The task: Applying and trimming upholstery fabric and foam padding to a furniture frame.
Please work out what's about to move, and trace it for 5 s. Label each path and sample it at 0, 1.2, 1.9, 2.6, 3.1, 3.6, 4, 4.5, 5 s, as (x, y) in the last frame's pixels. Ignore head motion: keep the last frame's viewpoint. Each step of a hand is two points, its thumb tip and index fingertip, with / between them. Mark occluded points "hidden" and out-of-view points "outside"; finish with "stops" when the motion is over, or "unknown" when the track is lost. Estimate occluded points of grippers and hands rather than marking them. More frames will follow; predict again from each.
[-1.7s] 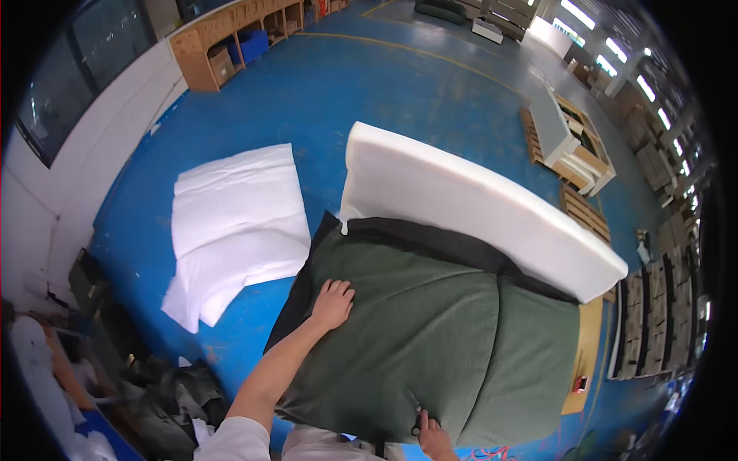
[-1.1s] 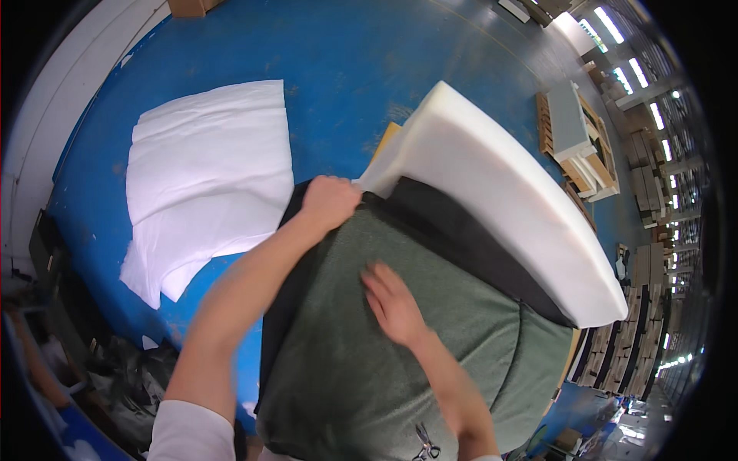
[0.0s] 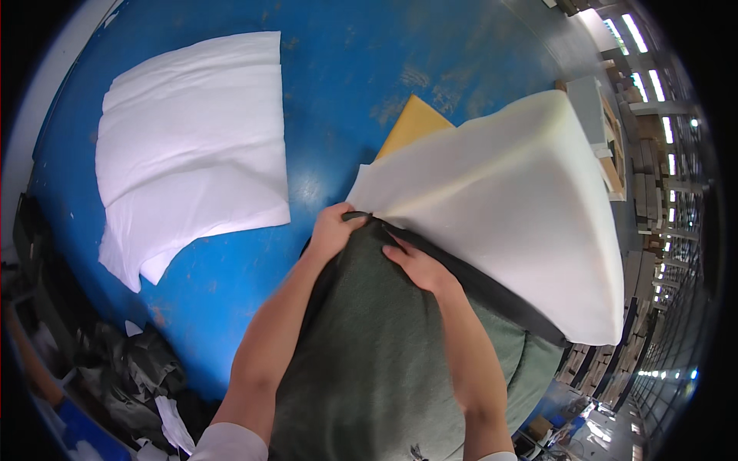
green upholstery fabric cover: (404, 340) (429, 365) (476, 369) (473, 368) (480, 373) (484, 372) (488, 366) stops
left hand: (363, 220)/(358, 212) (324, 197)/(317, 188) (502, 330)/(503, 299) (506, 333)/(503, 294) (506, 329)/(505, 294) (504, 327)/(505, 294) (501, 328)/(504, 295) stops
right hand: (387, 248)/(390, 237) (490, 351)/(499, 332) (501, 312)/(502, 298) (511, 317)/(512, 305) (527, 325)/(526, 314) (533, 328)/(527, 323) (535, 329)/(532, 323) (540, 333)/(540, 325) (543, 330)/(541, 328)

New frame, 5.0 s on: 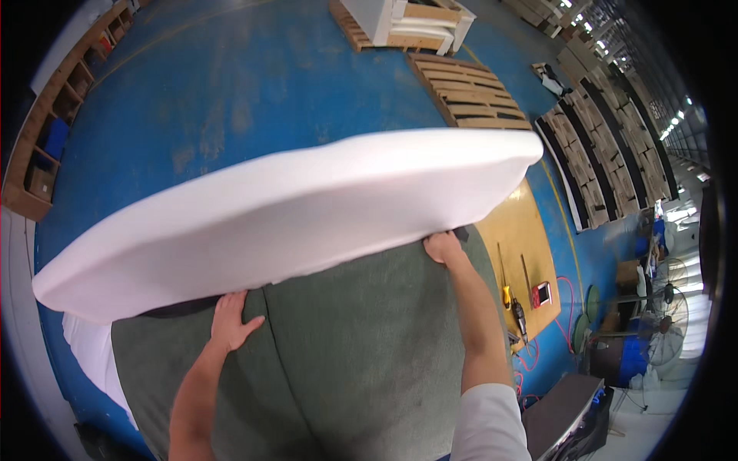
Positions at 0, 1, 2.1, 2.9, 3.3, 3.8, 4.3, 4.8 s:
green upholstery fabric cover: (306, 357) (262, 391) (262, 382) (269, 390) (243, 407) (210, 423) outside (197, 449)
left hand: (261, 320)/(242, 288) (238, 327)/(230, 314) (207, 323)/(194, 291) (195, 331)/(179, 307) outside outside outside (212, 446)/(218, 445)
right hand: (428, 243)/(434, 240) (244, 312)/(233, 301) (236, 305)/(242, 286) (248, 289)/(260, 280) (251, 299)/(256, 282) (281, 458)/(269, 440) (179, 458)/(178, 458) (199, 429)/(197, 426)

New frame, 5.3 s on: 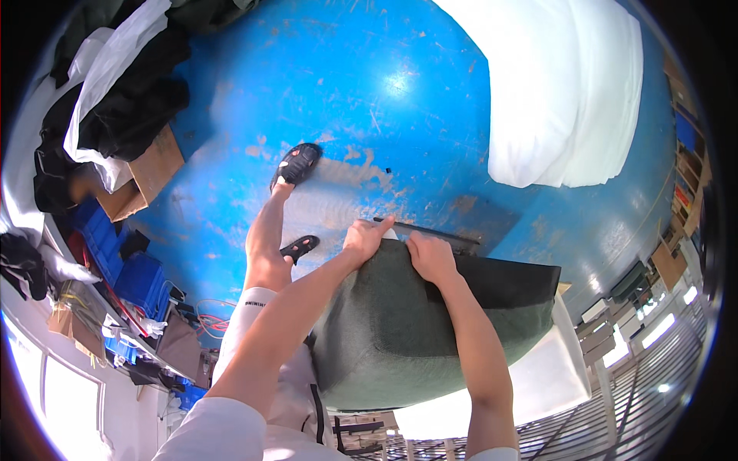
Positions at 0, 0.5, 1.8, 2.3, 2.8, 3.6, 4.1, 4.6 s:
green upholstery fabric cover: (421, 334) (411, 334) (440, 346) (453, 350) (457, 356) (452, 402) (407, 400) (401, 386)
left hand: (393, 219)/(381, 234) (390, 214)/(375, 228) (497, 252)/(476, 244) (523, 269)/(508, 259) (542, 277)/(530, 271) (557, 280)/(560, 272) (421, 394)/(424, 394) (435, 375)/(435, 373)
right hand: (407, 246)/(414, 247) (404, 233)/(411, 237) (491, 339)/(508, 335) (531, 311)/(543, 307) (532, 314)/(537, 309) (514, 356)/(523, 353) (409, 386)/(409, 388) (435, 379)/(432, 374)

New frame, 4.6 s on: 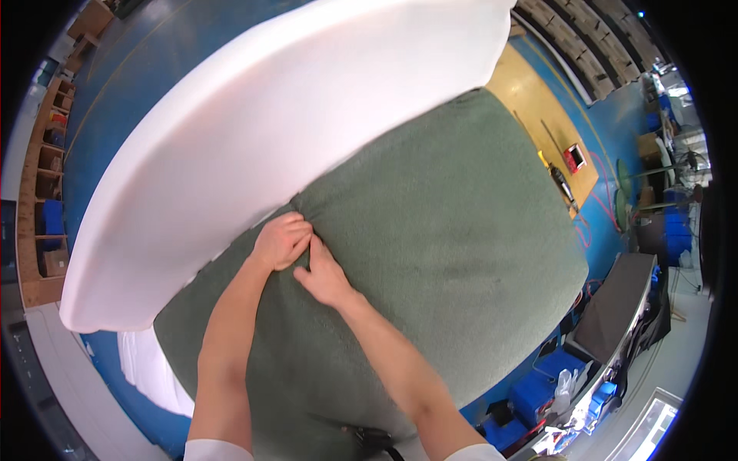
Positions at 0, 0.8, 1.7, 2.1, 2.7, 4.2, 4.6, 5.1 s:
green upholstery fabric cover: (375, 277) (390, 287) (375, 307) (392, 310) (380, 294) (353, 301) (353, 301) (401, 264)
left hand: (310, 237)/(311, 232) (285, 225)/(292, 210) (280, 211)/(285, 198) (402, 408)/(406, 392) (426, 425)/(429, 416) (526, 347)/(528, 327) (510, 326)/(503, 310) (539, 189)/(507, 153)
right hand: (300, 274)/(318, 236) (306, 287)/(325, 244) (448, 439)/(454, 429) (438, 366)/(430, 359) (436, 353)/(429, 351) (467, 268)/(455, 244) (491, 195)/(479, 172) (520, 139)/(510, 139)

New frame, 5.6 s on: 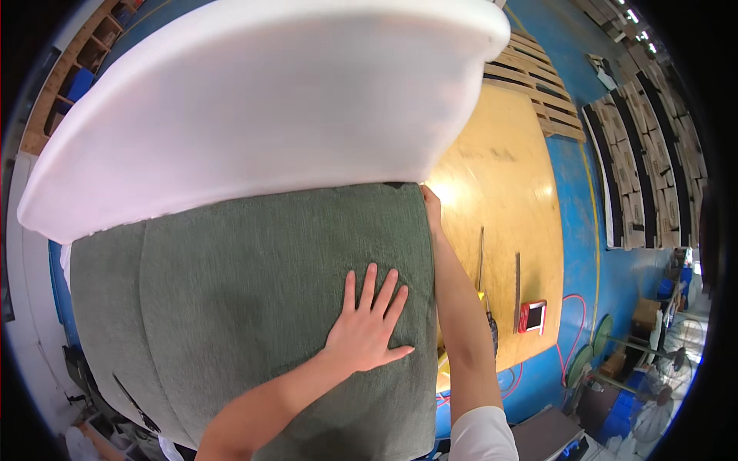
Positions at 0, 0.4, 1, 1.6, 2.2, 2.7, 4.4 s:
green upholstery fabric cover: (242, 323) (238, 318) (243, 318) (249, 321) (278, 334) (285, 320) (179, 342)
left hand: (411, 348)/(403, 289) (410, 347)/(402, 295) (405, 279)/(392, 222) (422, 284)/(418, 226) (409, 439)/(426, 407) (411, 448)/(421, 428) (236, 453)/(214, 438)
right hand: (410, 189)/(405, 186) (418, 176)/(417, 179) (412, 178)/(418, 170) (419, 318)/(413, 314) (428, 366)/(433, 356) (401, 395)/(393, 389) (267, 429)/(255, 416)

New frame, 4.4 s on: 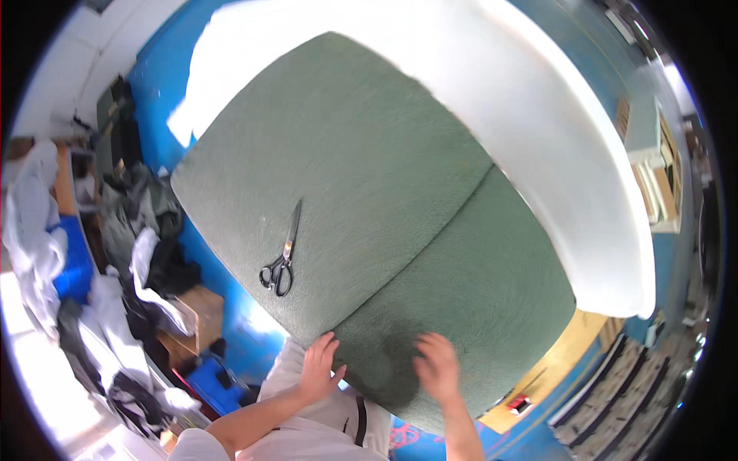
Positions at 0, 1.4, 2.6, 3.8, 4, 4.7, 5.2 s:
green upholstery fabric cover: (386, 236) (425, 253) (414, 263) (352, 186) (352, 186) (352, 186) (331, 178)
left hand: (344, 366)/(337, 341) (318, 321)/(323, 315) (312, 313)/(316, 308) (226, 227)/(216, 215) (257, 150)/(245, 125) (243, 178)/(223, 159) (222, 188)/(216, 165)
right hand: (425, 367)/(426, 352) (530, 172)/(517, 159) (353, 360)/(335, 341) (391, 190)/(386, 166) (418, 129)/(419, 109) (434, 114)/(430, 98) (241, 124)/(238, 117)

